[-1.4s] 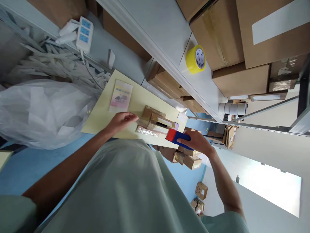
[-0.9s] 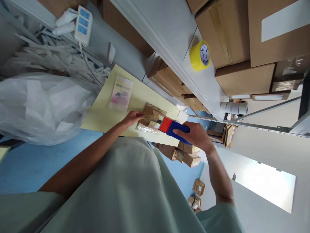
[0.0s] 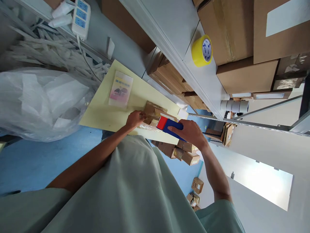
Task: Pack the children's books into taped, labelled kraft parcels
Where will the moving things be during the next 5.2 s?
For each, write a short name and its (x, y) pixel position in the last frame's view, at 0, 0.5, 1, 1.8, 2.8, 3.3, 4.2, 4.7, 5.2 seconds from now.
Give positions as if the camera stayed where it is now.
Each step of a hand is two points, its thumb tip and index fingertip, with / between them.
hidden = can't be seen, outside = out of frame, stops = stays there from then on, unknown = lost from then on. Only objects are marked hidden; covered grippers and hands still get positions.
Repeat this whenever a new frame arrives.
orange and blue tape dispenser: (171, 127) (170, 127) (169, 128) (177, 128) (174, 126) (180, 128) (175, 126) (202, 111) (209, 88)
small kraft cardboard box: (155, 116) (156, 117) (158, 117) (164, 121) (169, 122) (168, 122) (164, 122) (170, 126) (170, 126)
left hand: (148, 117)/(145, 116) (153, 123)/(151, 109) (154, 124)/(160, 116) (153, 124)/(156, 116) (164, 129)/(162, 116) (163, 129)/(162, 116) (161, 130)/(160, 115) (196, 125)/(206, 111) (217, 121)/(234, 105)
right hand: (168, 126)/(178, 130) (167, 126)/(177, 129) (166, 128)/(176, 131) (176, 128)/(181, 129) (178, 127)/(178, 126) (183, 128)/(183, 127) (176, 128)/(177, 128) (206, 119)/(208, 115) (215, 97)/(215, 91)

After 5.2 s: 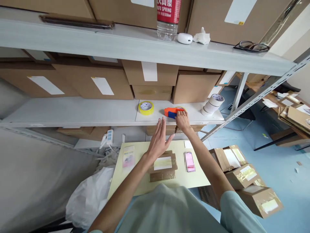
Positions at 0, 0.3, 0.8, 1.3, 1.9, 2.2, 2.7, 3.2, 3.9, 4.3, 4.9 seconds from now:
small kraft cardboard box: (162, 165) (162, 165) (164, 162) (164, 163) (162, 157) (161, 161) (162, 153) (163, 158) (162, 159) (164, 157) (164, 157)
left hand: (174, 136)/(165, 118) (155, 150)/(146, 142) (162, 161)/(152, 161) (151, 164)/(153, 164) (150, 173)/(150, 169) (146, 168)/(146, 163) (145, 157)/(145, 154) (154, 161)/(147, 158) (146, 161)/(144, 163) (133, 160)/(130, 159) (131, 160)/(127, 159)
right hand: (177, 116)/(177, 112) (177, 132)/(180, 126) (167, 159)/(177, 155) (175, 160)/(175, 158) (176, 163)/(176, 165) (175, 160)/(176, 158) (180, 153)/(177, 153) (172, 161)/(176, 161) (179, 161)/(180, 166) (184, 159)/(185, 161) (185, 168)/(187, 171)

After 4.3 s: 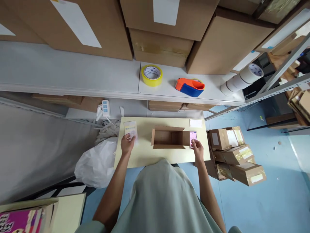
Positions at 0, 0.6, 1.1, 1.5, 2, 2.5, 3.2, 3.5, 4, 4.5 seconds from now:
thin pink and white children's book: (131, 131) (132, 130) (149, 126) (178, 140) (184, 147) (176, 134) (168, 137) (168, 137) (168, 137) hidden
left hand: (135, 136)/(132, 134) (133, 135)/(129, 134) (148, 131)/(143, 128) (169, 141)/(170, 141) (175, 147)/(179, 149) (170, 137)/(172, 135) (162, 139)/(161, 130) (163, 145)/(155, 133) (160, 143)/(156, 131) (158, 139)/(157, 132)
right hand: (192, 140)/(191, 141) (194, 149)/(193, 151) (175, 139)/(174, 134) (183, 141)/(180, 137) (187, 148)/(184, 143) (188, 141)/(189, 140) (189, 140)/(189, 139) (182, 143)/(182, 140) (179, 143)/(178, 140) (182, 141)/(183, 131)

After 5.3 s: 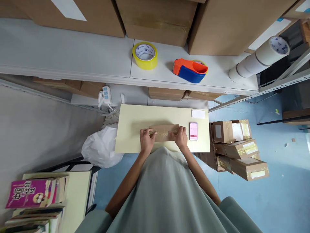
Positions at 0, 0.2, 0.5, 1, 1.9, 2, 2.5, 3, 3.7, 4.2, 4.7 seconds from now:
orange and blue tape dispenser: (191, 70) (191, 70) (191, 70) (191, 70) (191, 70) (191, 70) (191, 70) (188, 70) (168, 110) (158, 124) (155, 136)
left hand: (155, 132)/(153, 130) (157, 132)/(154, 130) (157, 132)/(153, 130) (152, 132)/(151, 131) (150, 131)/(149, 130) (150, 131)/(149, 130) (149, 127)/(148, 124) (153, 98)/(158, 95) (132, 121)/(135, 115) (129, 129)/(132, 127) (134, 134)/(138, 136)
right hand: (171, 131)/(177, 130) (169, 132)/(175, 129) (171, 132)/(177, 128) (179, 131)/(179, 131) (179, 133)/(178, 131) (178, 133)/(177, 131) (180, 127)/(179, 127) (183, 78)/(190, 67) (167, 120)/(173, 111) (156, 133)/(159, 125) (153, 141)/(160, 134)

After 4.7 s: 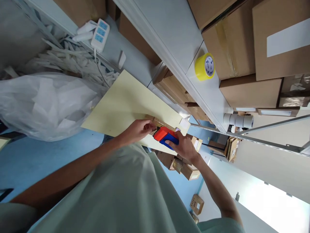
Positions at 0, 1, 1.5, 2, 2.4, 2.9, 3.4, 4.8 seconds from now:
orange and blue tape dispenser: (168, 137) (172, 136) (169, 137) (168, 140) (177, 142) (173, 138) (172, 138) (178, 138)
small kraft cardboard box: (155, 125) (154, 127) (152, 126) (156, 130) (159, 132) (160, 133) (162, 133) (166, 133)
left hand: (156, 129)/(155, 131) (150, 123)/(148, 123) (147, 125)/(145, 119) (151, 133)/(157, 126) (150, 132)/(154, 126) (150, 133)/(154, 126) (163, 133)/(154, 122) (166, 132)/(155, 121)
right hand: (166, 141)/(172, 136) (170, 134)/(177, 138) (166, 134)/(174, 138) (165, 140)/(175, 143) (174, 142)/(181, 144) (171, 138)/(173, 135) (173, 138)/(172, 133) (178, 139)/(179, 138)

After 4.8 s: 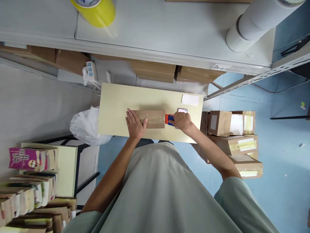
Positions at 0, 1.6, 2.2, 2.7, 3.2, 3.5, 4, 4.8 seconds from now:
orange and blue tape dispenser: (173, 120) (160, 133) (152, 122) (155, 132) (157, 136) (157, 131) (157, 131) (146, 138)
small kraft cardboard box: (149, 119) (136, 126) (130, 114) (125, 121) (125, 121) (126, 121) stops
left hand: (147, 118)/(132, 111) (134, 125)/(122, 113) (119, 121)/(115, 116) (118, 131)/(109, 120) (139, 122)/(141, 112) (140, 122)/(141, 112) (140, 123)/(141, 113) (140, 127)/(142, 121)
right hand: (170, 121)/(176, 119) (155, 132)/(162, 131) (147, 123)/(154, 126) (152, 136)/(158, 134) (153, 141)/(160, 134) (154, 136)/(159, 130) (152, 136)/(157, 130) (146, 142)/(145, 139)

